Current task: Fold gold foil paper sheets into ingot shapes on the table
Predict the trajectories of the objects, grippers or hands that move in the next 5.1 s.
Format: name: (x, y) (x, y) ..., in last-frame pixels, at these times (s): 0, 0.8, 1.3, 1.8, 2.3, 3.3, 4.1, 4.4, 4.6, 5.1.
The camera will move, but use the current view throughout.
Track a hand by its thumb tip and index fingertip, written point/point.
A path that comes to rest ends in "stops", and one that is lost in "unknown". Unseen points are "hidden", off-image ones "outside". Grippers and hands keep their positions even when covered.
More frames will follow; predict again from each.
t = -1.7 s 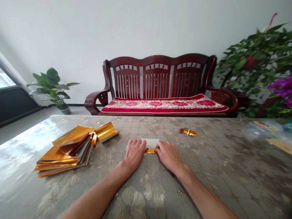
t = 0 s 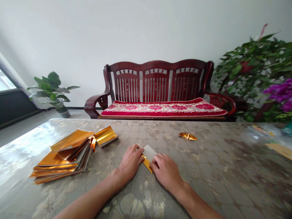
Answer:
gold foil sheet with white backing: (149, 157) (149, 161) (150, 161) (151, 161) (149, 163) (151, 165) stops
left hand: (142, 156)/(144, 152) (144, 162)/(142, 161) (145, 163)/(145, 166) (147, 163)/(147, 165) (144, 163)/(147, 166) (146, 167)/(149, 165) (145, 165)/(147, 165) (146, 165)/(147, 165) (147, 165)/(147, 165) (148, 167)/(150, 165)
right hand: (154, 162)/(154, 164) (154, 164)/(155, 157) (156, 161)/(154, 151) (158, 158)/(151, 150) (154, 166)/(145, 158) (156, 162)/(148, 156) (154, 164)/(147, 155) (152, 164)/(148, 157) (152, 164)/(148, 157) (152, 164)/(149, 162)

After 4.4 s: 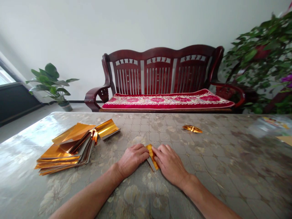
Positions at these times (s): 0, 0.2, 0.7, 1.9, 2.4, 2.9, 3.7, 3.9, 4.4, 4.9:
gold foil sheet with white backing: (153, 158) (152, 157) (153, 159) (153, 157) (153, 156) (153, 157) (152, 158) (153, 156) (151, 152) (150, 151)
left hand: (149, 158)/(150, 158) (150, 158)/(150, 158) (151, 159)/(153, 158) (150, 159)/(151, 157) (149, 159)/(151, 157) (150, 161)/(153, 159) (148, 158)/(151, 162) (148, 169)/(151, 169) (148, 167)/(148, 165) (149, 164)/(145, 164)
right hand: (155, 156)/(150, 149) (154, 157)/(151, 150) (155, 157)/(152, 154) (156, 154)/(152, 145) (159, 157)/(152, 149) (158, 161)/(153, 151) (153, 168)/(153, 166) (152, 166)/(153, 166) (153, 162)/(152, 162) (153, 159)/(154, 164)

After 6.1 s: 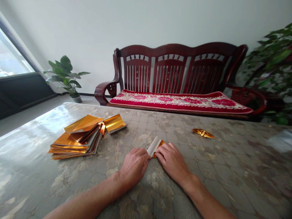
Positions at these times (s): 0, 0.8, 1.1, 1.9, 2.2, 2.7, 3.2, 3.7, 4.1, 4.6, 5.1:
gold foil sheet with white backing: (155, 148) (156, 148) (156, 148) (156, 148) (155, 147) (155, 146) (156, 147) (157, 147) (159, 149) (161, 154) (162, 154)
left hand: (148, 159)/(151, 162) (150, 154)/(148, 159) (151, 154)/(148, 157) (149, 154)/(149, 156) (149, 156)/(147, 159) (151, 153)/(147, 157) (153, 155)/(153, 155) (152, 160)/(152, 160) (156, 163)/(155, 164) (162, 172)/(161, 172) (164, 168)/(162, 168)
right hand: (156, 152)/(158, 155) (157, 152)/(159, 154) (157, 151)/(159, 154) (157, 150)/(158, 153) (157, 150)/(158, 153) (157, 150)/(158, 153) (156, 150)/(158, 153) (160, 151)/(164, 149) (164, 151)/(167, 143) (166, 147)/(166, 144) (170, 149)/(167, 148)

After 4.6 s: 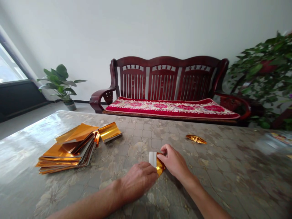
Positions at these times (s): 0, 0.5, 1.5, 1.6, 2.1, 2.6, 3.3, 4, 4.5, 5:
left hand: (157, 181)/(157, 182) (159, 177)/(158, 177) (156, 175)/(160, 165) (156, 174)/(159, 166) (155, 174)/(158, 166) (157, 176)/(158, 166) (158, 175)/(158, 166) (158, 169)/(157, 159) (157, 171)/(160, 163) (157, 173)/(159, 164)
right hand: (161, 154)/(161, 151) (165, 156)/(162, 155) (160, 155)/(159, 156) (160, 155)/(159, 157) (159, 156)/(156, 158) (159, 157)/(157, 162) (161, 159)/(157, 162) (162, 163)/(156, 157) (165, 165)/(158, 157) (164, 165)/(158, 157)

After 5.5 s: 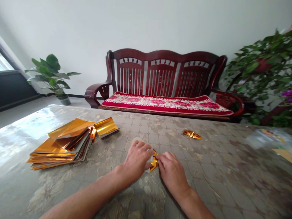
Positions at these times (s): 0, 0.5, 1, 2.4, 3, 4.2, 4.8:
gold foil sheet with white backing: (153, 160) (149, 154) (146, 151) stops
left hand: (152, 164)/(153, 157) (146, 167)/(146, 166) (144, 165)/(150, 159) (145, 165)/(153, 159) (144, 165)/(150, 163) (142, 167)/(149, 164) (142, 168)/(156, 155)
right hand: (159, 159)/(155, 160) (158, 157)/(152, 157) (156, 154)/(150, 151) (152, 151)/(153, 152) (153, 150)/(152, 151) (153, 147)/(151, 150) (152, 147)/(152, 149)

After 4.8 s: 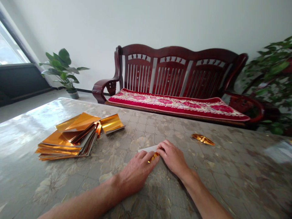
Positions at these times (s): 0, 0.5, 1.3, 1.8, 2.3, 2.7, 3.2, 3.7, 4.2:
left hand: (147, 170)/(162, 159) (147, 170)/(160, 160) (148, 171)/(158, 165) (146, 173)/(158, 166) (143, 167)/(153, 162) (148, 169)/(160, 160) (150, 169)/(157, 162) (147, 170)/(157, 164) (147, 156)/(150, 149)
right hand: (158, 149)/(158, 151) (157, 150)/(158, 152) (160, 148)/(159, 148) (157, 154)/(155, 156) (159, 153)/(156, 154) (158, 154)/(157, 156) (157, 153)/(158, 155) (157, 155)/(158, 147) (158, 156)/(159, 149)

